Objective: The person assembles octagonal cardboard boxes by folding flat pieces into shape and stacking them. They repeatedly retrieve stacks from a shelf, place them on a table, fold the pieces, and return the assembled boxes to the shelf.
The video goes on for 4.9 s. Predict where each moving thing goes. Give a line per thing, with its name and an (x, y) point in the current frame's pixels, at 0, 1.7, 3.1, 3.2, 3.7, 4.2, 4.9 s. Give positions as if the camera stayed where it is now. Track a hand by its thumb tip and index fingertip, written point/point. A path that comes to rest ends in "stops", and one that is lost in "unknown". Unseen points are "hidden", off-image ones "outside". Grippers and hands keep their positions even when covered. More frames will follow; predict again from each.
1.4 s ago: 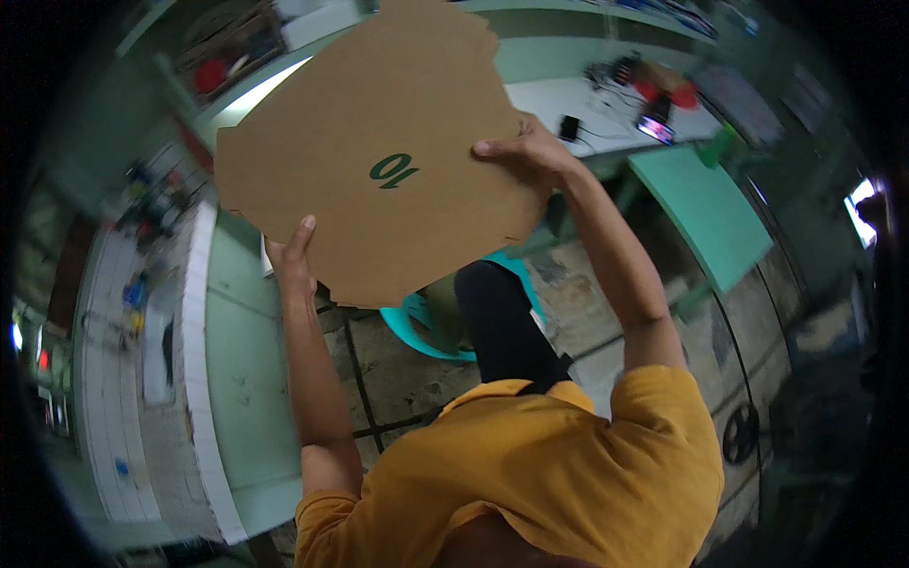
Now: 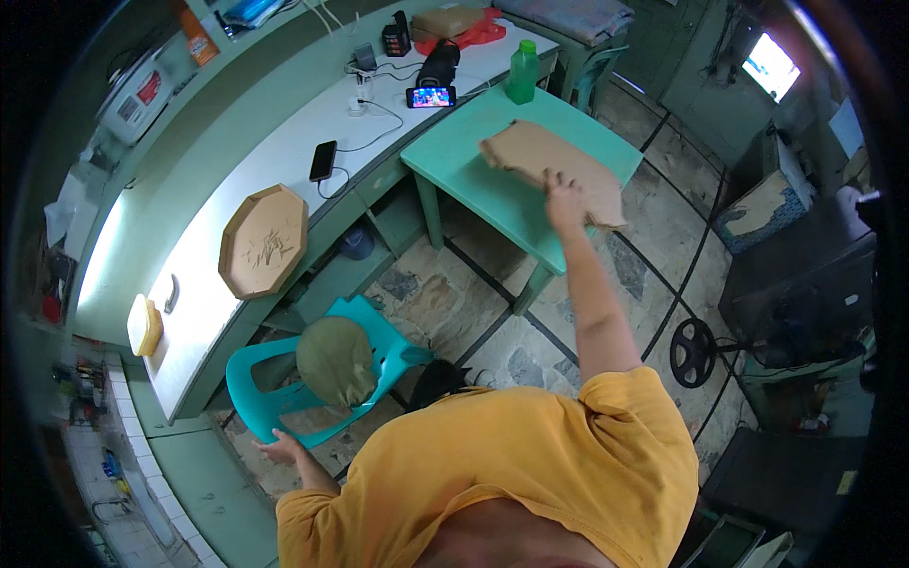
stack of flat cardboard blanks: (554, 170) (531, 129) stops
octagonal cardboard box blank: hidden (546, 153) (524, 190) (523, 191) (526, 189) (532, 189) (533, 180)
left hand: (274, 433)/(252, 443) (517, 147)/(503, 139) (467, 187)/(453, 165) (452, 163)/(454, 161) (474, 200)/(484, 189) (498, 214)/(498, 211) (499, 215)/(500, 210)
right hand: (554, 192)/(552, 170) (583, 173)/(613, 175) (550, 245)/(544, 226) (547, 245)/(541, 227) (542, 237)/(542, 232) (539, 229)/(538, 219) (531, 229)/(541, 225)

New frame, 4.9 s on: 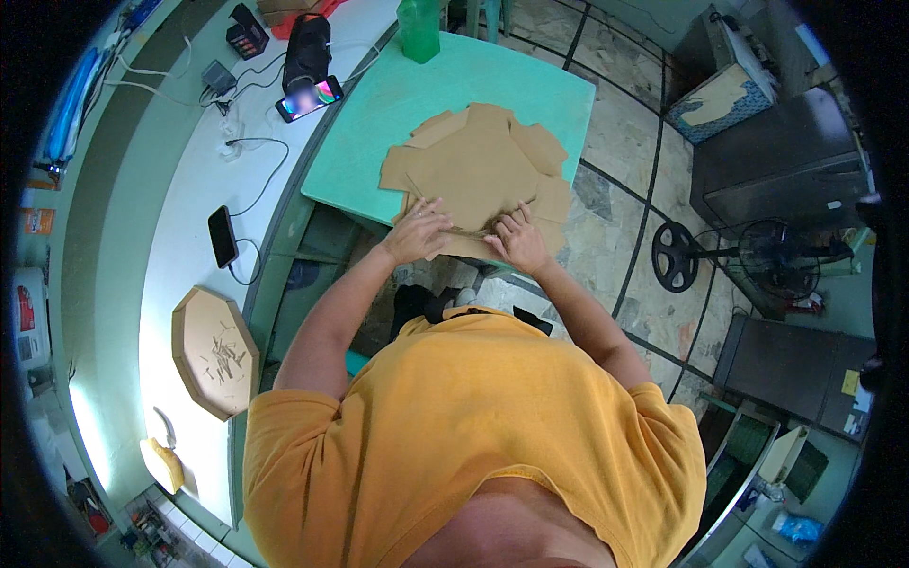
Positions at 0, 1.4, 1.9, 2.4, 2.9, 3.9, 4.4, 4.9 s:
octagonal cardboard box blank: (476, 175) (441, 157) (476, 165) (463, 187) (486, 177) (486, 184) (483, 183) (482, 174)
left hand: (448, 238)/(445, 224) (411, 220)/(414, 214) (419, 214)/(414, 204) (353, 231)/(360, 222) (251, 323)/(241, 318) (444, 222)/(444, 215) (455, 231)/(452, 227) (447, 239)/(454, 228)
right hand: (490, 239)/(500, 227) (463, 233)/(459, 202) (526, 215)/(526, 199) (506, 215)/(502, 211) (521, 215)/(517, 214) (504, 227)/(504, 223) (505, 247)/(501, 220) (496, 240)/(502, 226)

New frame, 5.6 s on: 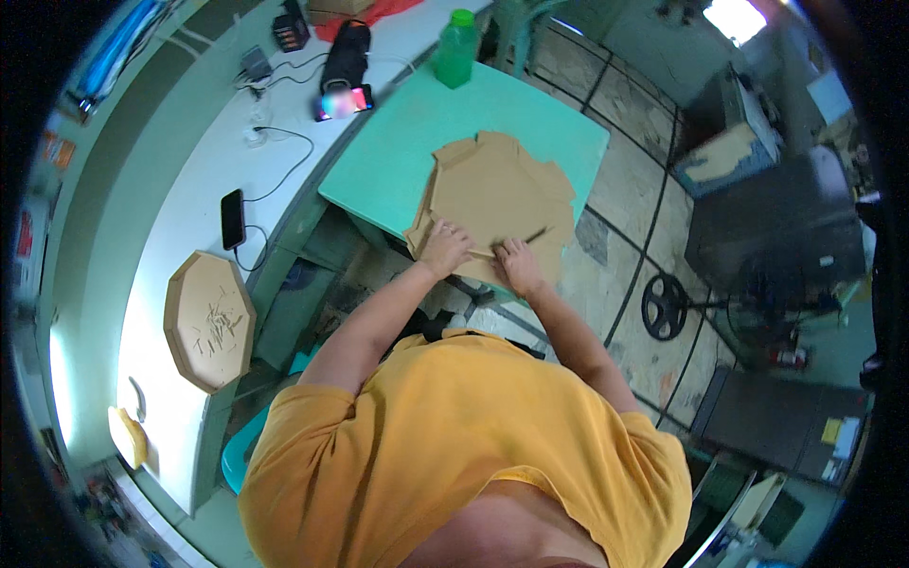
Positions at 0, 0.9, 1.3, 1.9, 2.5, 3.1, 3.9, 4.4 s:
octagonal cardboard box blank: (497, 202) (497, 181) (498, 203) (499, 207) (494, 219) (491, 215) (490, 212) (492, 207)
left hand: (470, 256)/(470, 246) (428, 205)/(431, 198) (436, 224)/(433, 213) (315, 229)/(316, 216) (391, 230)/(394, 218) (454, 258)/(454, 252) (447, 293)/(460, 252) (463, 242)/(460, 232)
right hand: (495, 262)/(498, 254) (578, 212)/(605, 187) (559, 226)/(559, 215) (540, 229)/(545, 223) (532, 274)/(533, 258) (511, 248)/(510, 244) (493, 293)/(503, 251) (498, 245)/(502, 241)

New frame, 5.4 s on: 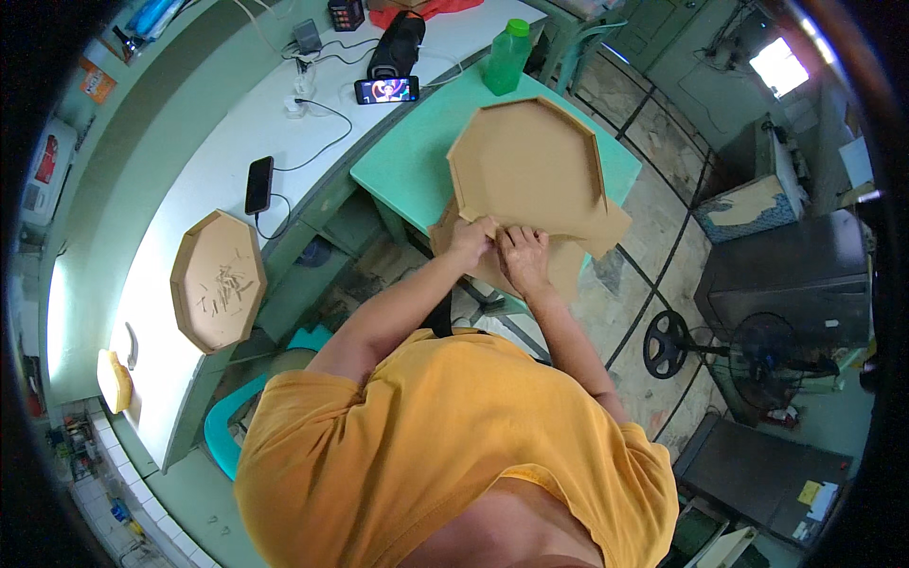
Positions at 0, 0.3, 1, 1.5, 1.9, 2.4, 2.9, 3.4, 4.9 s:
octagonal cardboard box blank: (525, 170) (534, 195) (522, 206) (511, 189) (546, 199) (557, 212) (571, 208) (575, 211) (633, 156)
left hand: (491, 217)/(486, 212) (474, 210)/(474, 198) (445, 180)/(451, 191) (304, 198)/(306, 210) (300, 191)/(290, 177) (488, 252)/(490, 248) (493, 260)/(496, 253) (479, 292)/(499, 253) (530, 203)/(514, 191)
right hand: (496, 250)/(500, 234) (606, 236)/(644, 216) (583, 236)/(583, 228) (563, 228)/(556, 224) (561, 263)/(580, 243) (537, 271)/(536, 263) (526, 294)/(535, 268) (523, 304)/(534, 267) (552, 222)/(556, 215)

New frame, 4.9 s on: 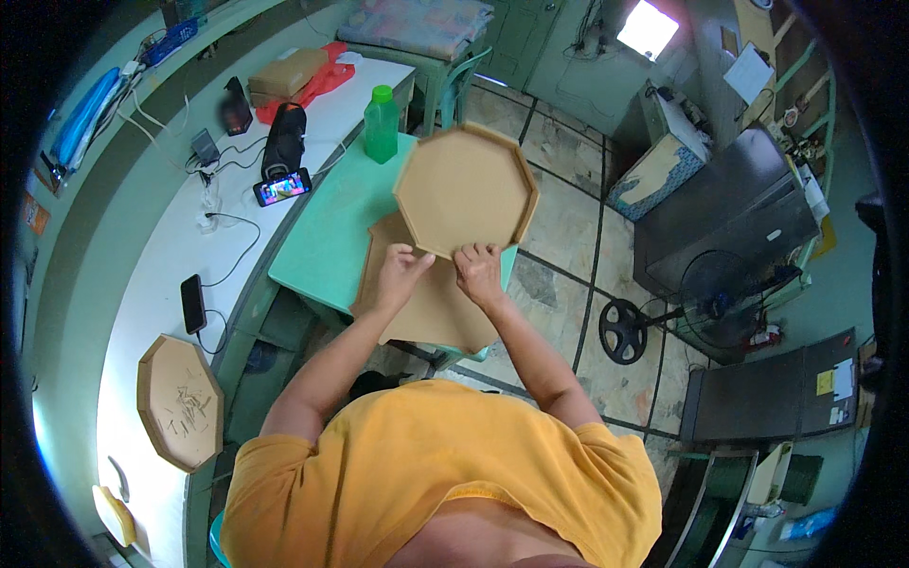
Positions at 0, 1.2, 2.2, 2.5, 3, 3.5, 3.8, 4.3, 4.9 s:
stack of flat cardboard blanks: (433, 295) (433, 295) (430, 285) (426, 287) (407, 298) (408, 352) (397, 349) stops
octagonal cardboard box blank: (466, 192) (404, 272) (489, 181) (436, 168) stops
octagonal cardboard box blank: hidden hidden hidden hidden hidden (421, 277) (428, 249) (419, 258) (428, 248)
left hand: (429, 256)/(414, 250) (350, 298)/(354, 294) (368, 328)/(363, 336) (370, 331)/(369, 334) (345, 312)/(335, 304) (353, 289)/(355, 286) (386, 262)/(362, 245) (362, 263)/(324, 213) (399, 273)/(373, 258)
right hand: (456, 266)/(456, 259) (477, 275)/(473, 272) (532, 212)/(531, 220) (497, 267)/(503, 269) (468, 298)/(480, 286) (495, 278)/(496, 270) (487, 249)/(508, 228) (480, 287)/(478, 270) (468, 253)/(495, 214)

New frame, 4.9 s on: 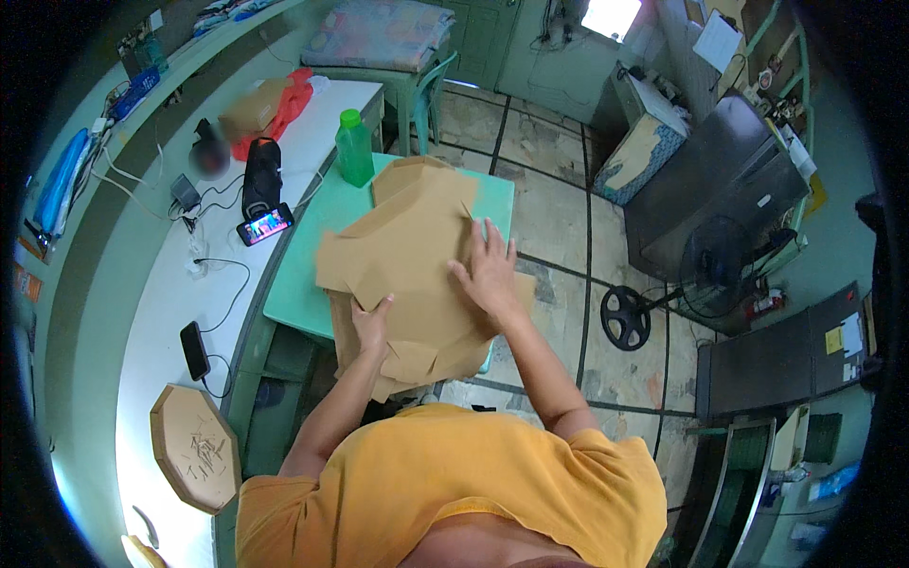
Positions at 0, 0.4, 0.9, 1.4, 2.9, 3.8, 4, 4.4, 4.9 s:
octagonal cardboard box blank: (415, 270) (397, 311) (399, 307) (398, 307) (388, 285) (432, 285) (435, 293) (418, 291) (413, 311)
left hand: (390, 298)/(362, 286) (353, 343)/(337, 332) (379, 355)/(379, 350) (391, 351)/(389, 348) (389, 346)/(382, 337) (382, 325)/(378, 321) (357, 313)/(374, 313) (282, 361)/(282, 353) (233, 424)/(227, 425)
right hand: (455, 270)/(477, 227) (452, 360)/(438, 342) (439, 329)/(433, 324) (433, 370)/(430, 327) (424, 346)/(420, 338) (479, 303)/(477, 298) (485, 301)/(484, 297) (464, 302)/(462, 303) (460, 322)/(460, 332)

